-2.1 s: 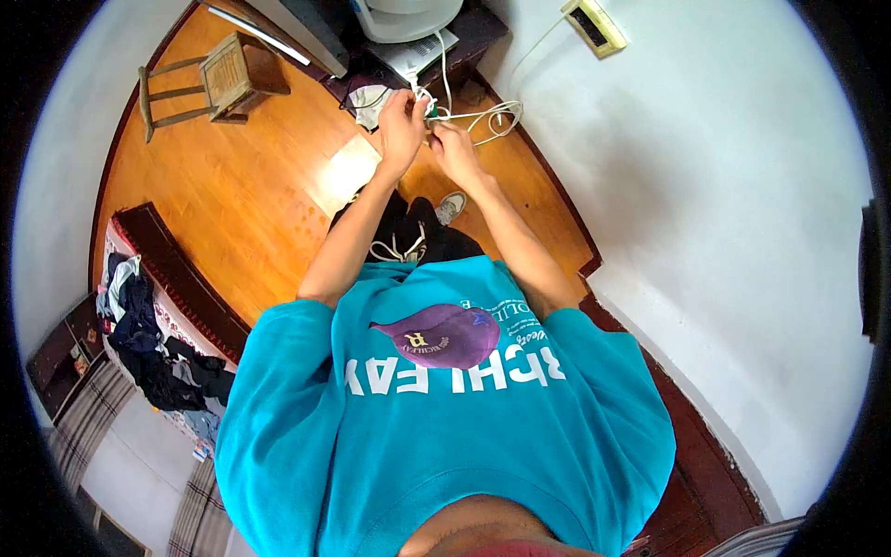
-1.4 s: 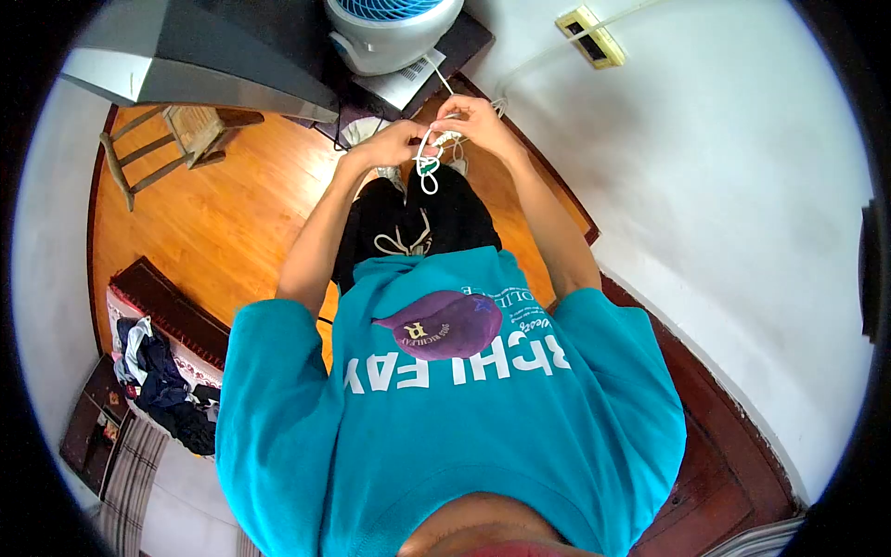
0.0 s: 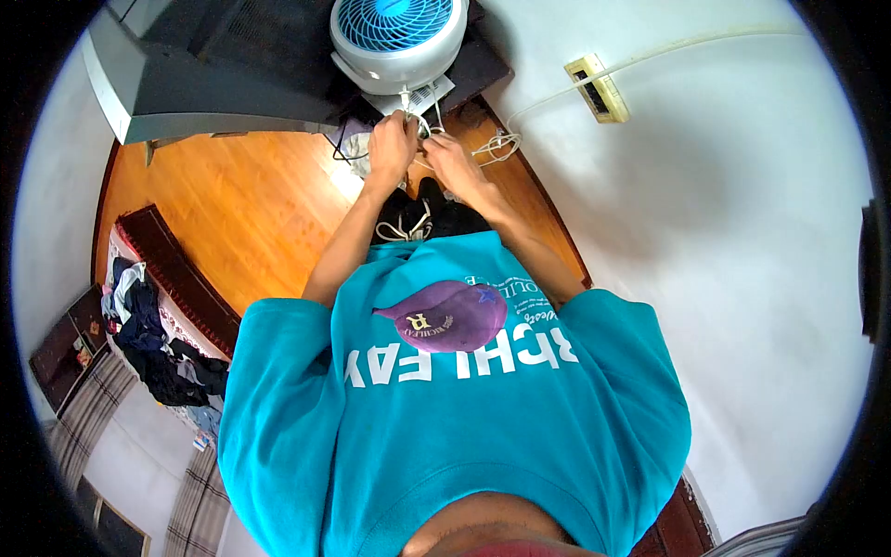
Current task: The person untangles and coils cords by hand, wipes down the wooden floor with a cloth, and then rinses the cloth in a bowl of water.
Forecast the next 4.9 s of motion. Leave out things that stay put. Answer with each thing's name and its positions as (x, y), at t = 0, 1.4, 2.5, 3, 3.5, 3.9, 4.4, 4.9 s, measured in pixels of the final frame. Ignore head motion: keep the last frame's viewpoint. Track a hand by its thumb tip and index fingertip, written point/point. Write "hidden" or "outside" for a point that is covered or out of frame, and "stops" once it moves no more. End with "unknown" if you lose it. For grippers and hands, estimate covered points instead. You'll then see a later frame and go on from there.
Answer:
short white fan power cord: (423, 125) (440, 124) (462, 127) (445, 125) (426, 110) (416, 104) stops
left hand: (413, 117)/(403, 123) (434, 124)/(424, 131) (433, 115)/(439, 109) (429, 124)/(434, 117) (399, 113)/(401, 114) (392, 111)/(393, 111) (381, 112)/(374, 110) (433, 162)/(433, 159)
right hand: (430, 157)/(425, 149) (460, 140)/(463, 123) (461, 116)/(452, 123) (432, 111)/(439, 124) (430, 111)/(435, 103) (430, 97)/(435, 98) (442, 102)/(441, 98) (457, 187)/(453, 185)

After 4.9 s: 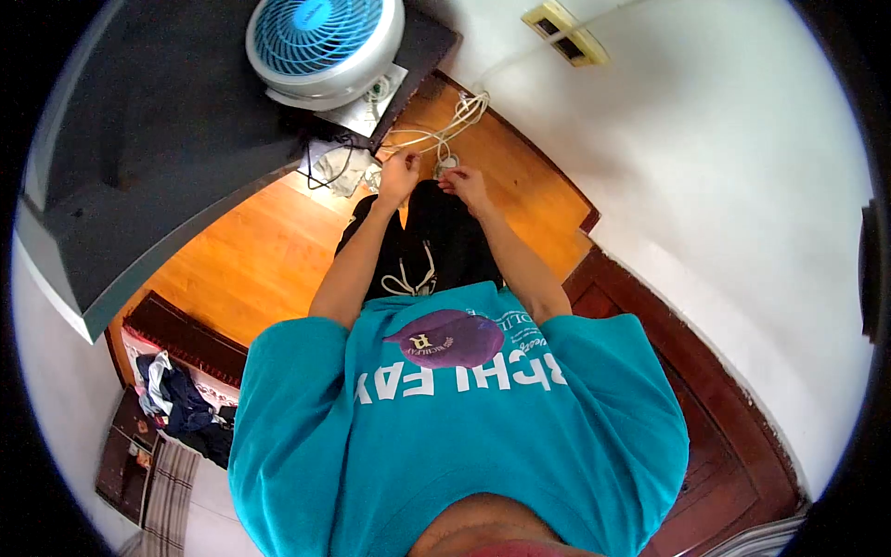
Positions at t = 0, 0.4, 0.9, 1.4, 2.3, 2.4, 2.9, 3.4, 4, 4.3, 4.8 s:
long white cable: (465, 113) (465, 113) (466, 114) (479, 179) (508, 248) (508, 258) (485, 251) (481, 251) (490, 256) (473, 257) (464, 268)
left hand: (415, 156)/(415, 153) (433, 162)/(431, 160) (432, 152)/(434, 153) (431, 182)/(429, 178) (477, 241)/(477, 248) (479, 247)/(480, 254) (464, 243)/(469, 235) (439, 283)/(444, 270) (456, 253)/(458, 254) (439, 282)/(440, 263) (447, 298)/(451, 287)
right hand: (448, 172)/(443, 172) (461, 160)/(458, 161) (447, 119)/(460, 124) (458, 181)/(462, 180) (453, 275)/(457, 257) (448, 285)/(451, 265) (436, 296)/(434, 292) (471, 269)/(462, 265) (467, 286)/(468, 282) (456, 290)/(455, 284) (434, 302)/(438, 296)

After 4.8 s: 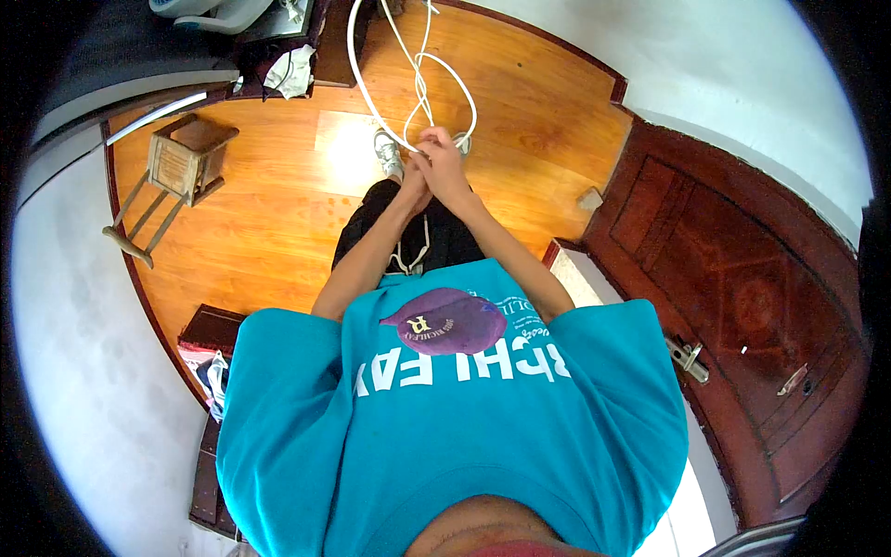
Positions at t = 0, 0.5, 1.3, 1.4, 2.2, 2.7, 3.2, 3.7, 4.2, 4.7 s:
long white cable: (420, 91) (464, 93) (471, 94) (472, 102) (455, 121) (431, 103) (433, 117) (415, 111) (413, 109) (417, 118)
left hand: (436, 156)/(441, 144) (434, 156)/(450, 160) (470, 122)/(460, 126) (454, 128)/(452, 132) (395, 167)/(400, 166) (490, 165)/(481, 151) (446, 122)/(463, 141) (417, 111)/(423, 123) (402, 101)/(407, 111) (404, 115)/(413, 127)
right hand: (412, 155)/(416, 149) (469, 106)/(477, 106) (453, 147)/(448, 146) (449, 153)/(444, 154) (479, 134)/(484, 134) (442, 120)/(452, 121) (475, 174)/(479, 158) (457, 182)/(460, 183) (467, 165)/(468, 160) (472, 174)/(475, 160)

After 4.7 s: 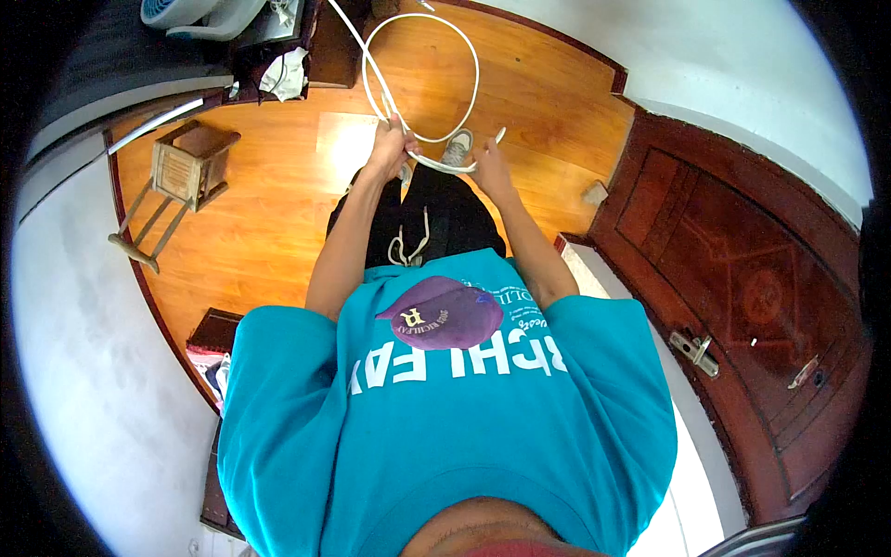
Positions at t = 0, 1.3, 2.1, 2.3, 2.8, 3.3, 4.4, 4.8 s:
long white cable: (411, 114) (443, 110) (437, 110) (439, 117) (459, 118) (478, 134) (468, 131) (505, 142)
left hand: (396, 112)/(406, 123) (397, 112)/(392, 129) (413, 142)/(406, 144) (423, 141)/(413, 138) (439, 152)/(431, 140) (447, 95)/(451, 117) (449, 74)/(438, 75) (432, 106)/(412, 119)
right hand: (469, 169)/(472, 154) (510, 145)/(466, 150) (444, 105)/(445, 112) (421, 115)/(424, 121) (444, 117)/(447, 121) (462, 143)/(462, 144) (484, 168)/(490, 168) (508, 160)/(508, 159)

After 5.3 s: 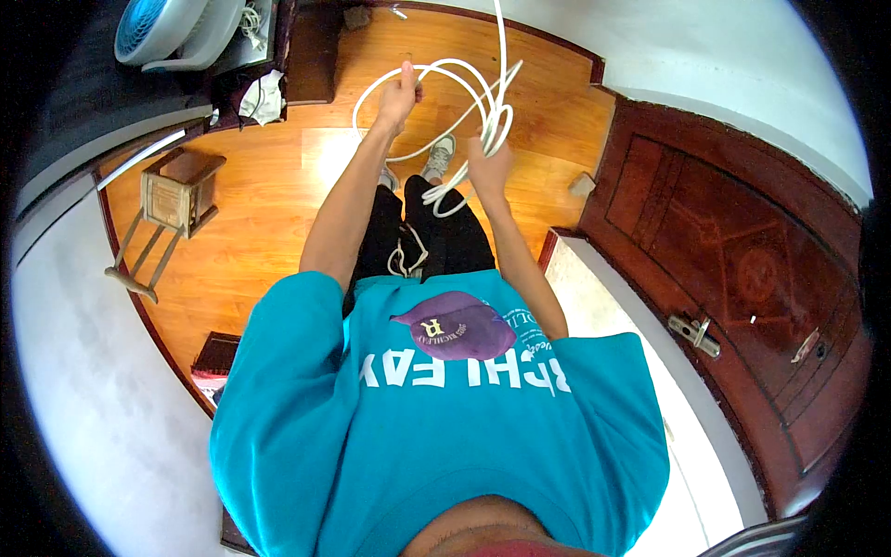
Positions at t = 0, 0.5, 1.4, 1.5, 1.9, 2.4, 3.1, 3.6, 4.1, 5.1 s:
long white cable: (477, 123) (453, 131) (460, 99) (456, 98) (462, 84) (358, 33) outside outside outside outside
left hand: (408, 62)/(421, 94) (399, 66)/(436, 80) (351, 129)/(362, 136) (373, 126)/(394, 141) (368, 108)/(377, 111) (351, 81)/(355, 78) (292, 8)/outside (214, 45)/outside outside outside
right hand: (476, 138)/(481, 134) (432, 165)/(453, 139) (466, 104)/(462, 95) (462, 104)/(457, 96) (474, 100)/(471, 100) (380, 26)/(392, 19) outside outside outside outside

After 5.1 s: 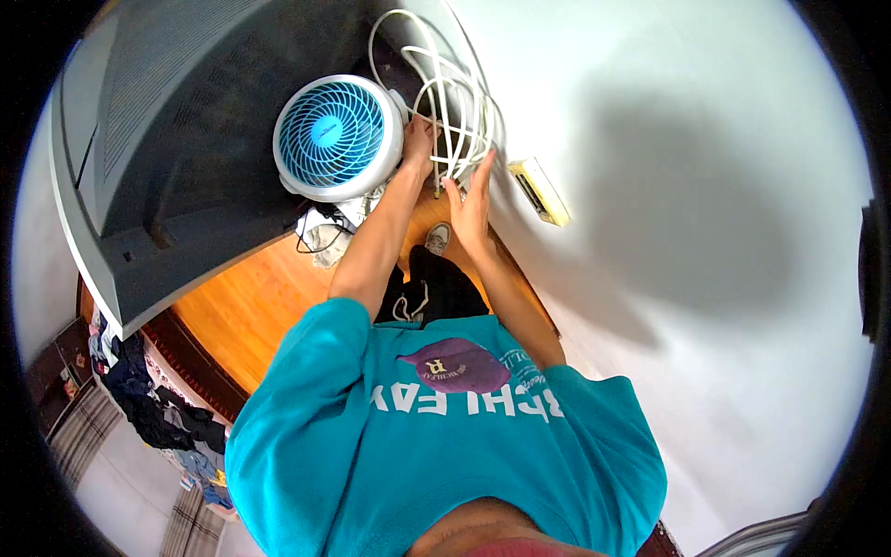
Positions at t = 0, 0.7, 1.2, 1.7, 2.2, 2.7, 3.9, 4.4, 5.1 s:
long white cable: (454, 111) (432, 78) (434, 97) (443, 120) stops
white cloth: (326, 242) (326, 242) (326, 242) (326, 242) (326, 242) (326, 242) (326, 242) (326, 242) (357, 225)
left hand: (415, 114)/(427, 113) (424, 142)/(426, 132) (411, 171)/(411, 161) (413, 212)/(413, 208) (424, 274)/(424, 269) (442, 360)/(441, 353) (406, 414)/(409, 408) (373, 308)/(374, 297) (344, 238)/(348, 228)
right hand: (448, 179)/(494, 151) (426, 131)/(458, 95) (427, 157)/(471, 124) (449, 213)/(465, 196) (431, 297)/(435, 291) (426, 375)/(426, 370) (388, 421)/(391, 418) (368, 339)/(371, 334) (363, 301)/(364, 297)

